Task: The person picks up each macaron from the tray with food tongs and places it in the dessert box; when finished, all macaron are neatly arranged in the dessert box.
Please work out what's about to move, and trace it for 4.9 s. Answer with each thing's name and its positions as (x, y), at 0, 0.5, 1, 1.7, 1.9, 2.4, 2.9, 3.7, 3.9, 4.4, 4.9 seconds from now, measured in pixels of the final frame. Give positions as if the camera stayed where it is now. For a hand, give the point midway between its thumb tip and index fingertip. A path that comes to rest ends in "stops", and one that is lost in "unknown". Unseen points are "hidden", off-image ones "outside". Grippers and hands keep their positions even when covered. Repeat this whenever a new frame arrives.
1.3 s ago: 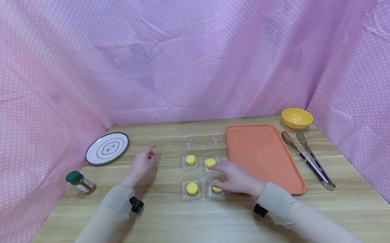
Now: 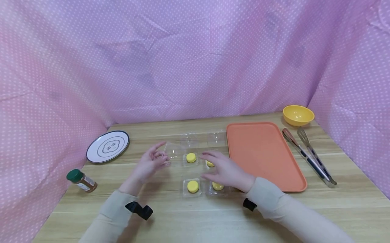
clear plastic dessert box lid: (172, 154) (187, 152) (193, 155) (192, 165) (192, 170) (192, 181) (193, 184) stops
left hand: (163, 151) (178, 152) (183, 153) (184, 166) (184, 171) (184, 180) (185, 184) (184, 187) stops
right hand: (198, 167) (193, 163) (195, 161) (194, 169) (193, 173) (193, 181) (193, 185) (192, 187) stops

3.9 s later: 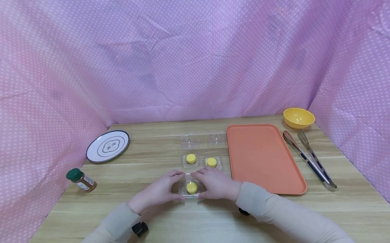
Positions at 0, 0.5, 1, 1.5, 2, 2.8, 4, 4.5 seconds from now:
left hand: (183, 188) (182, 189) (182, 189) (182, 189) (183, 187) (179, 178) (183, 153) (189, 149)
right hand: (192, 188) (190, 190) (191, 190) (191, 187) (202, 166) (224, 141) (221, 147) (221, 144)

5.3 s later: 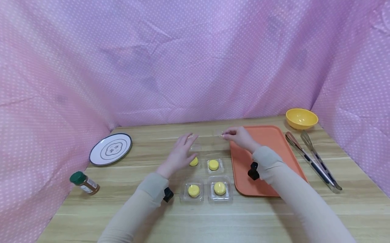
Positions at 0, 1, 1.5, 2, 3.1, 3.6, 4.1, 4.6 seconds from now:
clear plastic dessert box lid: (216, 140) (210, 146) (209, 149) (211, 150) (212, 152) (213, 158) (213, 161) (214, 163)
left hand: (196, 145) (206, 151) (208, 153) (207, 154) (208, 152) (209, 159) (209, 161) (210, 164)
right hand: (221, 137) (212, 140) (210, 142) (211, 143) (214, 152) (215, 159) (215, 161) (217, 164)

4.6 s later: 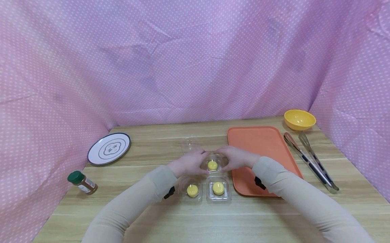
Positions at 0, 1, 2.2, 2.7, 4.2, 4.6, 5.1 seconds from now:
left hand: (209, 164) (209, 161) (210, 162) (206, 157) (182, 145) (183, 149) (180, 155)

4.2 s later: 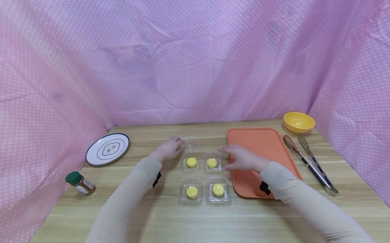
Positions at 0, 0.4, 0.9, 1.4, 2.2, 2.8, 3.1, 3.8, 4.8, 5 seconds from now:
clear plastic dessert box lid: (190, 144) (189, 145) (185, 146) (181, 147) (177, 149) (171, 146) (165, 144) (170, 141) (190, 147) (192, 148)
left hand: (182, 146) (183, 150) (179, 156) (178, 156) (175, 153) (168, 143) (162, 139) (164, 137) (180, 144) (182, 144)

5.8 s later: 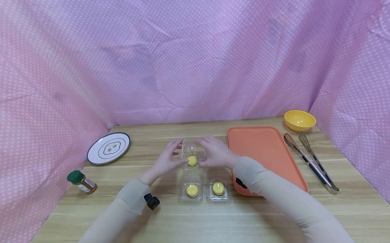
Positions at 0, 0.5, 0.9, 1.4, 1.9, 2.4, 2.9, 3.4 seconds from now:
clear plastic dessert box lid: (193, 151) (191, 155) (191, 158) stops
left hand: (184, 151) (183, 155) (184, 157) stops
right hand: (194, 153) (192, 156) (191, 157) (192, 160) (191, 160) (190, 162) (190, 161) (191, 158)

